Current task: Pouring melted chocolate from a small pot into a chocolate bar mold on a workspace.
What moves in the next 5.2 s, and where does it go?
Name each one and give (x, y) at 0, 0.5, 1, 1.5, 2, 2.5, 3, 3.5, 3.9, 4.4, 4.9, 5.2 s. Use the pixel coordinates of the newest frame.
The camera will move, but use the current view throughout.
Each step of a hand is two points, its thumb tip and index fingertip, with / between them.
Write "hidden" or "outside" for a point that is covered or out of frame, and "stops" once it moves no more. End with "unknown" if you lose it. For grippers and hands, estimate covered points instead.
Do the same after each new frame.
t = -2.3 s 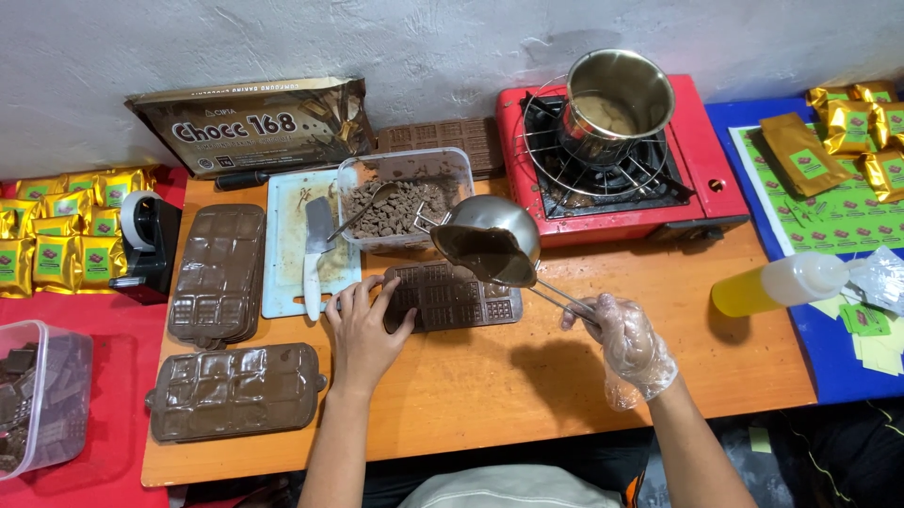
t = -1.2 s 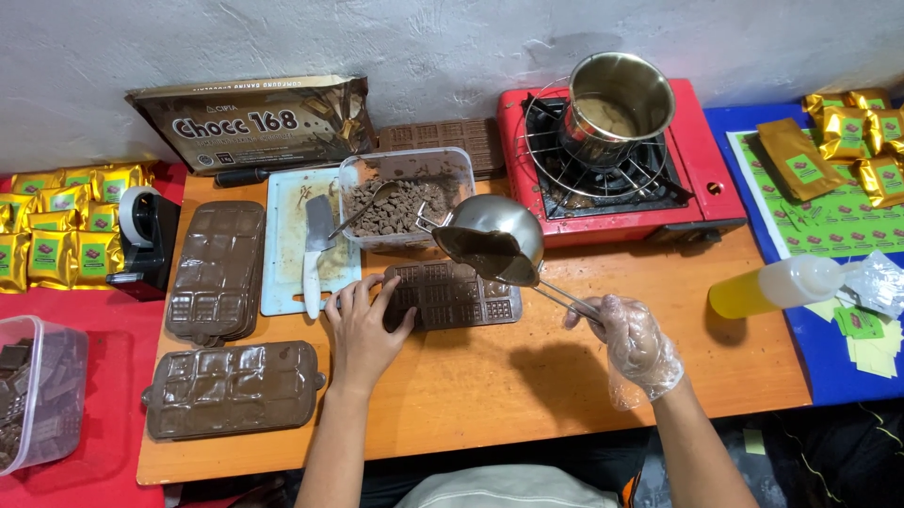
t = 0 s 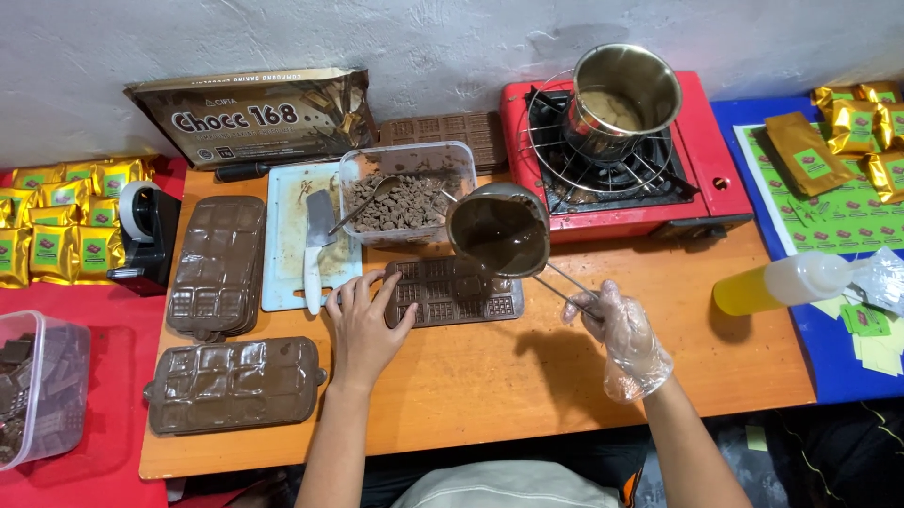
small steel melting pot with long wire handle: (499, 231) (507, 228) (503, 229) (513, 226) (520, 255) (523, 252) (519, 258) (516, 261) (513, 259) (522, 266) (528, 260) (531, 261)
right hand: (608, 277)/(574, 324) (618, 274)/(577, 310) (619, 267)/(579, 304) (635, 259)/(598, 297) (637, 275)/(635, 326) (655, 280)/(642, 331) (652, 289)/(637, 328) (650, 290)/(629, 328) (649, 289)/(627, 328) (658, 297)/(641, 340) (660, 303)/(639, 328) (661, 306)/(641, 329)

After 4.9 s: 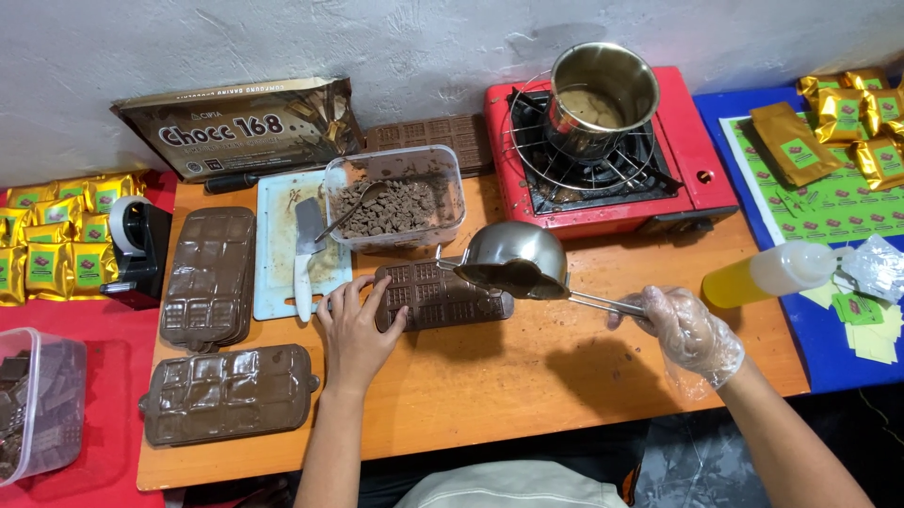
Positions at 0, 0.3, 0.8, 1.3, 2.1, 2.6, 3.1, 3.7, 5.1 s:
small steel melting pot with long wire handle: (514, 261) (517, 261) (517, 272) (508, 271) (497, 275) (495, 268) (512, 260) (515, 263) (498, 255)
right hand: (644, 299)/(625, 325) (645, 302)/(628, 326) (650, 307)/(626, 336) (642, 302)/(621, 340) (634, 307)/(600, 336) (629, 298)/(598, 328) (644, 303)/(618, 320) (648, 305)/(622, 326) (620, 278)/(605, 326)

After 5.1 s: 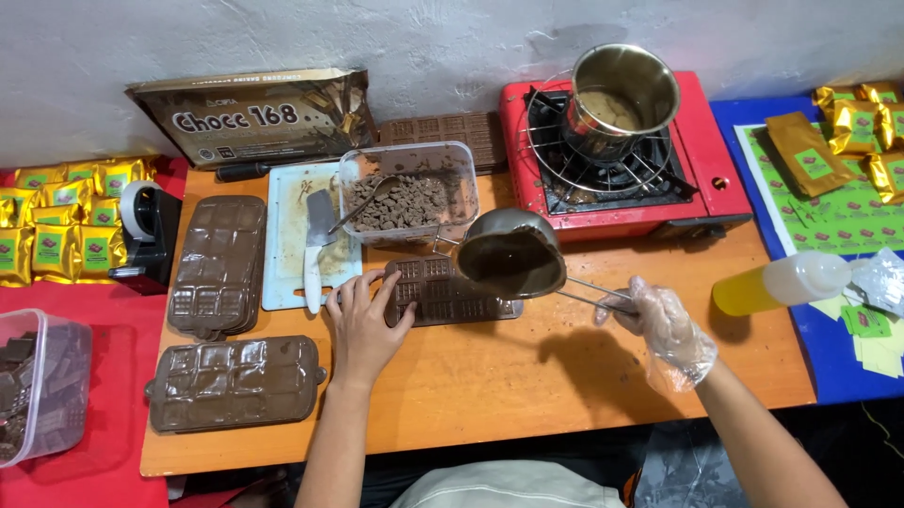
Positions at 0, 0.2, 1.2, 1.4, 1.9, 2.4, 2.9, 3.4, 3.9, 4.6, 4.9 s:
small steel melting pot with long wire handle: (510, 254) (499, 250) (476, 266) (476, 269) (474, 269) (473, 271) (472, 269) (469, 276) (484, 278) (490, 271) (488, 272)
right hand: (633, 281)/(616, 329) (624, 271)/(601, 318) (597, 295)/(577, 302) (609, 289)/(583, 313) (618, 288)/(586, 312) (614, 289)/(577, 314) (613, 288)/(576, 315) (606, 291)/(583, 323) (626, 299)/(590, 324) (633, 296)/(592, 313) (634, 295)/(591, 312)

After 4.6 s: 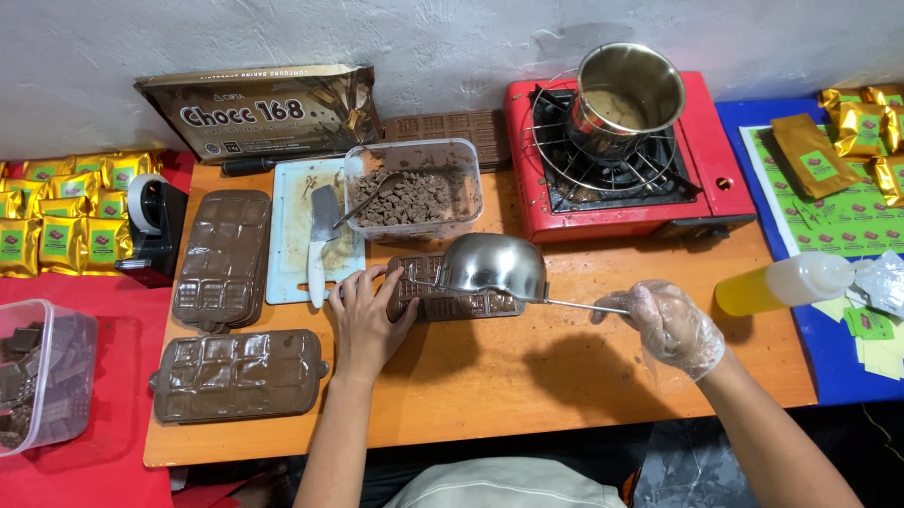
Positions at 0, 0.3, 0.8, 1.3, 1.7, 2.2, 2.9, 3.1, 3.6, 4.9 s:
small steel melting pot with long wire handle: (493, 268) (491, 268) (489, 265) (492, 268) (488, 270) (488, 269) (493, 275) (487, 279) (482, 285) (482, 288)

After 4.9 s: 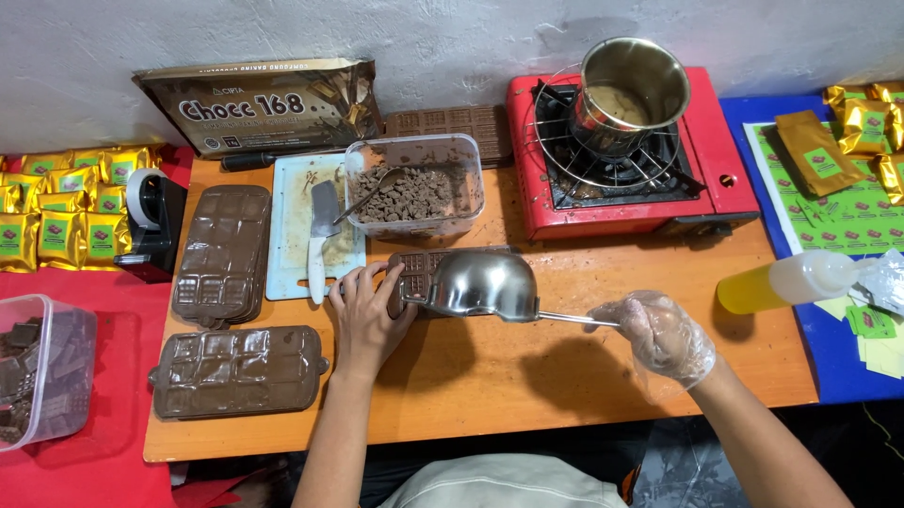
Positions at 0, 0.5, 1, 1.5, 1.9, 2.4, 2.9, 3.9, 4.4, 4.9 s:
right hand: (630, 303)/(586, 324) (613, 297)/(577, 316) (612, 303)/(573, 319) (617, 305)/(573, 319) (627, 301)/(582, 317) (623, 301)/(581, 319) (624, 304)/(583, 319) (615, 307)/(576, 320) stops

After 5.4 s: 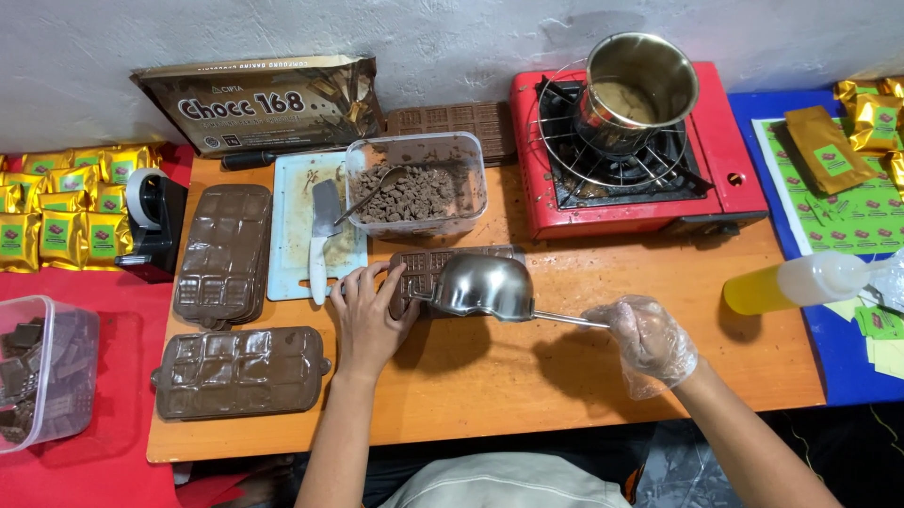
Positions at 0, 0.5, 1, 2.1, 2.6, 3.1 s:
small steel melting pot with long wire handle: (483, 286) (480, 292) (485, 276) (657, 51) (642, 76) (642, 76)
left hand: (411, 303)/(402, 270) (410, 306)/(403, 270) (417, 299)/(403, 269) (414, 300)/(400, 266) (414, 299)/(400, 265) (401, 286)/(397, 265)
right hand: (621, 307)/(584, 320) (619, 308)/(585, 322) (591, 303)/(572, 312) (733, 167)/(690, 195) (702, 165)/(680, 185) (697, 201)/(642, 203)

